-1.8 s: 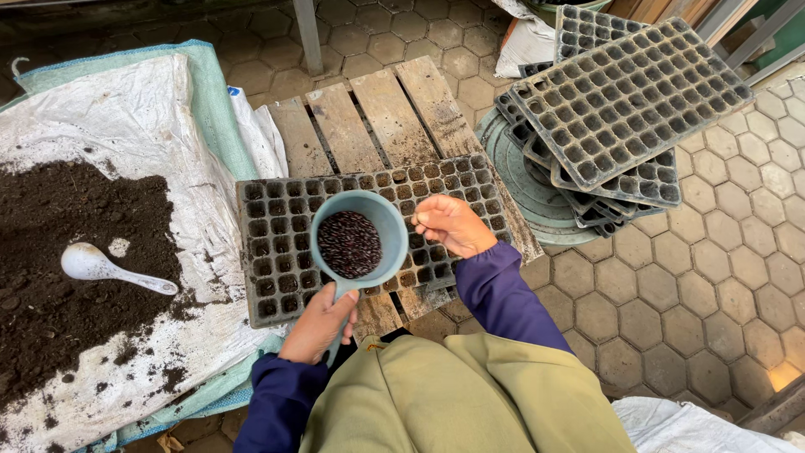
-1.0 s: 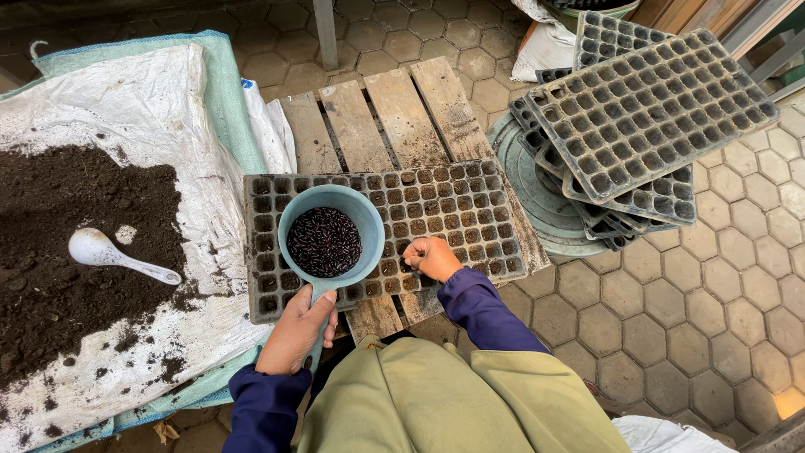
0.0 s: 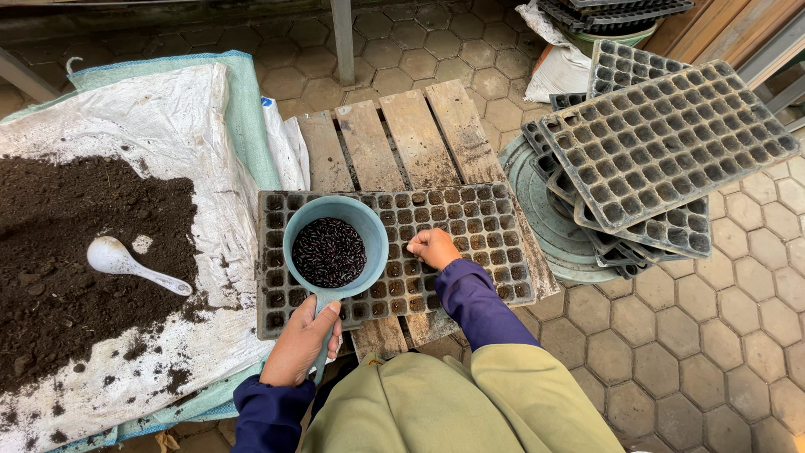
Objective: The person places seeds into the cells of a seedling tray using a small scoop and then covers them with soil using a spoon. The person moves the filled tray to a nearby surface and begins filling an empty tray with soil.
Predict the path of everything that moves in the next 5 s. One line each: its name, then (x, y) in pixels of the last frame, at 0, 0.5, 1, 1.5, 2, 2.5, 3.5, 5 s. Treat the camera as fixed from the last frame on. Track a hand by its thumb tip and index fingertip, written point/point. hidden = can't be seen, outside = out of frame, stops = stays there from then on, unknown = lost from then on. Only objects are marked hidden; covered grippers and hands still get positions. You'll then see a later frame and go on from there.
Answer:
blue plastic scoop of dark seeds: (335, 249) (329, 246) (336, 236) (336, 232) (331, 232) (342, 238) (385, 267) (342, 248)
left hand: (337, 304)/(337, 316) (332, 299)/(335, 309) (340, 290)/(345, 297) (341, 285)/(344, 292) (336, 283)/(342, 290) (344, 291)/(343, 302) (379, 316)/(374, 328) (342, 301)/(345, 311)
right hand: (410, 247)/(412, 248) (414, 229)/(409, 224) (415, 227)/(408, 224) (413, 207)/(409, 202) (410, 196)/(401, 191) (427, 195)/(420, 188) (375, 274)/(369, 271) (420, 218)/(424, 221)

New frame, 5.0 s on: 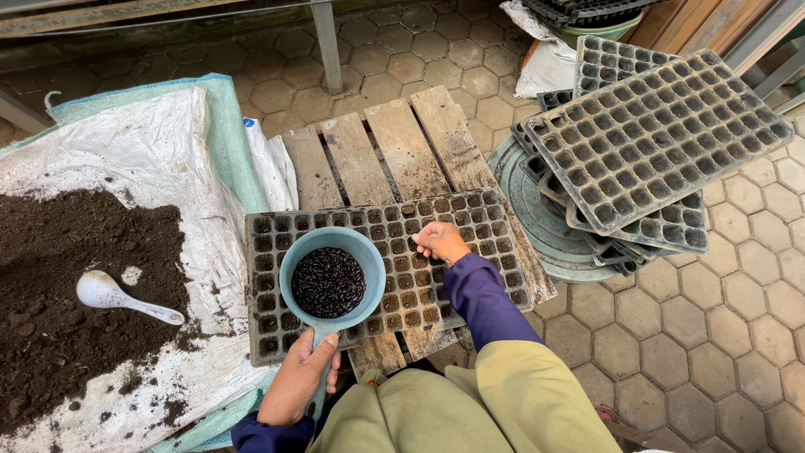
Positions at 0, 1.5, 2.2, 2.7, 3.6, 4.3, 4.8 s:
blue plastic scoop of dark seeds: (332, 281) (343, 288) (353, 293) (359, 295) (368, 297) (378, 295) (381, 293)
left hand: (333, 336)/(337, 345) (343, 346)/(344, 356) (350, 351)/(354, 361) (356, 354)/(358, 362) (363, 355)/(363, 364) (371, 352)/(375, 360) (374, 350)/(377, 356)
right hand: (415, 237)/(419, 240) (434, 277)/(429, 274) (441, 284)/(435, 280) (455, 282)/(448, 278) (466, 297)/(459, 291) (466, 308)/(459, 300) (459, 293)/(447, 285)

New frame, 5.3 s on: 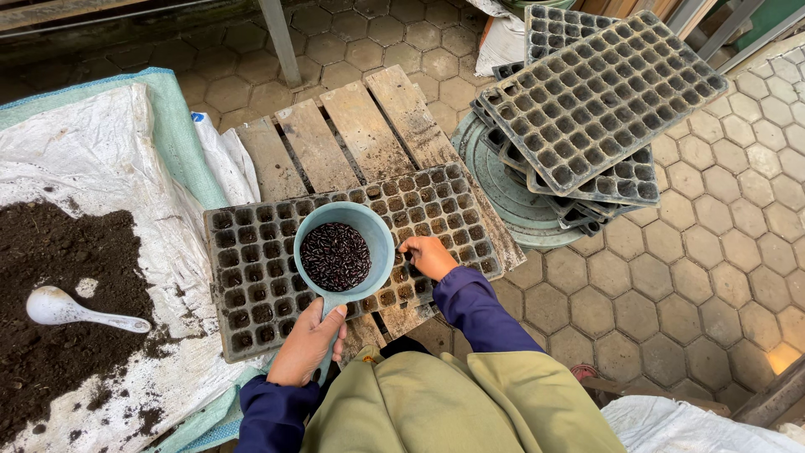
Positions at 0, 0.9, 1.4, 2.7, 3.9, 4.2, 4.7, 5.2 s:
blue plastic scoop of dark seeds: (343, 254) (337, 270) (333, 262) (308, 251) (298, 250) stops
left hand: (344, 308)/(346, 317) (339, 321)/(339, 334) (337, 313)/(340, 325) (319, 302)/(323, 311) (310, 302)/(316, 314) stops
right hand: (415, 252)/(403, 250) (341, 292)/(332, 292) (390, 202)/(382, 203) (405, 217)/(398, 213) (419, 176)/(415, 179) (399, 178)/(400, 186) (426, 178)/(420, 171) (410, 185)/(404, 179)

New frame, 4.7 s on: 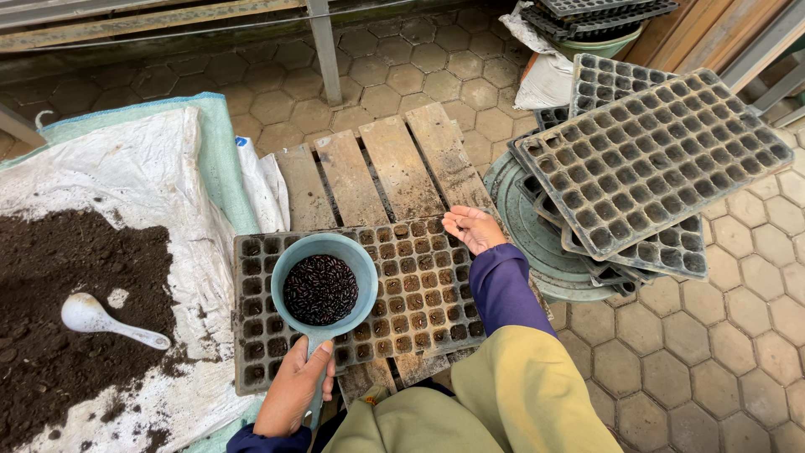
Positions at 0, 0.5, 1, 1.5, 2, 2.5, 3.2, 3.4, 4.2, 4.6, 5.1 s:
blue plastic scoop of dark seeds: (323, 287) (327, 288) (332, 287) (332, 287) (337, 285) (338, 287) (345, 285) (353, 286) (393, 309) (381, 303) (358, 297)
left hand: (329, 342)/(330, 354) (331, 344)/(333, 357) (335, 341)/(338, 352) (336, 341)/(338, 352) (339, 341)/(343, 350) (340, 342)/(346, 347) (344, 339)/(348, 349) (351, 341)/(351, 354) (384, 363)/(380, 373) (374, 359)/(370, 368) (356, 352)/(355, 359)
right hand: (459, 218)/(453, 210) (441, 223)/(436, 216) (468, 222)/(465, 212) (469, 215)/(468, 207) (473, 219)/(469, 214) (493, 219)/(492, 210) (493, 228)/(486, 221) (492, 230)/(483, 222) (387, 315)/(379, 310) (477, 238)/(472, 230) (475, 231)/(477, 234)

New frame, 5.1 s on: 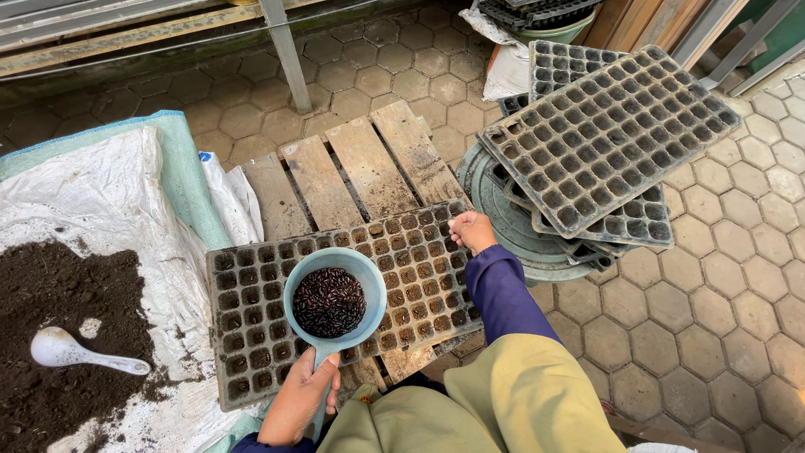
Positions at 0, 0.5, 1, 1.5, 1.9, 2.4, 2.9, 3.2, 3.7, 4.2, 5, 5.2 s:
blue plastic scoop of dark seeds: (335, 301) (331, 301) (329, 303) (331, 304) (334, 304) (342, 302) (341, 302) (347, 300) (344, 303) (345, 303) (361, 306) (373, 313)
left hand: (337, 355)/(338, 363) (333, 356)/(336, 362) (331, 357)/(334, 367) (332, 360)/(334, 370) (334, 360)/(335, 373) (339, 359)/(339, 372) (340, 359)/(341, 371) (345, 358)/(347, 367) (343, 361)/(345, 371) (343, 360)/(346, 372) (355, 363)/(355, 376) (366, 371)/(364, 382)
right hand: (451, 222)/(453, 225) (453, 219)/(452, 221) (440, 226)/(437, 222) (441, 246)/(439, 244) (455, 256)/(451, 253) (447, 258)/(444, 253) (496, 238)/(494, 229) (499, 251)/(500, 240) (486, 248)/(484, 244) (460, 253)/(457, 250) (488, 259)/(481, 254) (446, 285)/(439, 278)

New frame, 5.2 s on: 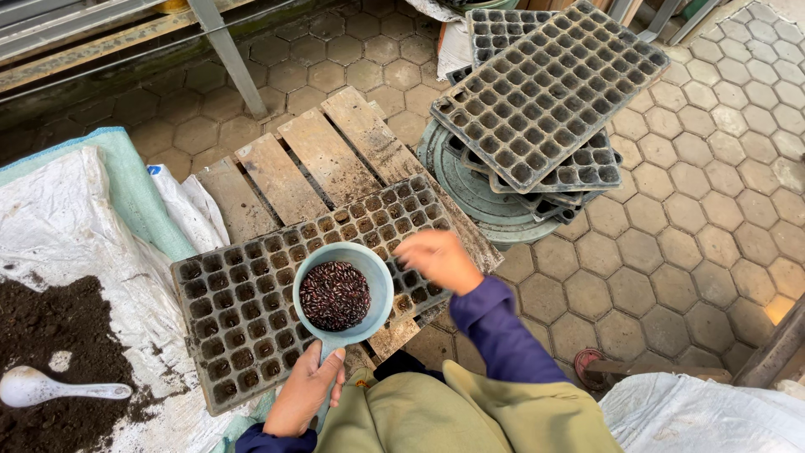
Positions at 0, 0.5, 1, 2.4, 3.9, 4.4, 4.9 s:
blue plastic scoop of dark seeds: (342, 294) (361, 315) (352, 317) (282, 312) stops
left hand: (342, 351)/(342, 361) (354, 371)/(351, 380) (345, 372)/(344, 382) (290, 370)/(298, 375) (288, 370)/(301, 373) stops
right hand: (409, 257)/(401, 251) (362, 327)/(355, 325) (396, 277)/(391, 278) (411, 251)/(409, 254) (439, 263)/(436, 258) (432, 261)/(434, 267) (439, 276)/(433, 273)

